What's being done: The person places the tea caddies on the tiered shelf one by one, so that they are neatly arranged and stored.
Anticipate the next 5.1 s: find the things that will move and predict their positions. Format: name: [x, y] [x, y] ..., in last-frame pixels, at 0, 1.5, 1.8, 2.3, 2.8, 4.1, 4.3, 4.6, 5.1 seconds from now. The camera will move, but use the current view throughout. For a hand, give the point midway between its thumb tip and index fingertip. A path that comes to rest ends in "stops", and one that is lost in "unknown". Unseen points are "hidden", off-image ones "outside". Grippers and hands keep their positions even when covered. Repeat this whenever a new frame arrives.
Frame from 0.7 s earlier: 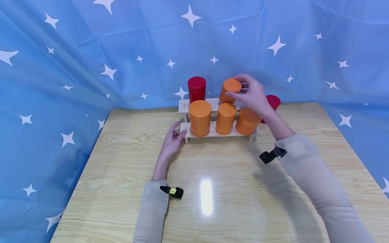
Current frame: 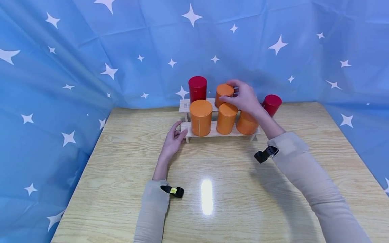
tall red tea caddy: [270, 107] [270, 107] [270, 107] [270, 107] [271, 108] [282, 89] [279, 84] [268, 85] [253, 89]
right hand: [228, 91] [264, 83] [274, 85] [281, 94] [276, 100] [289, 79] [286, 74] [275, 74] [259, 78]

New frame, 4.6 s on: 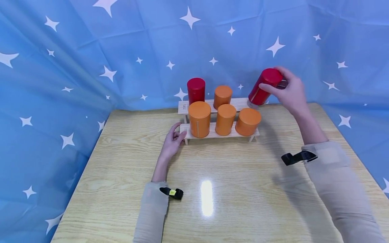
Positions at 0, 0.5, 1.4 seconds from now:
tall red tea caddy: [265, 86] [250, 91] [246, 91]
right hand: [272, 76] [256, 79] [252, 80]

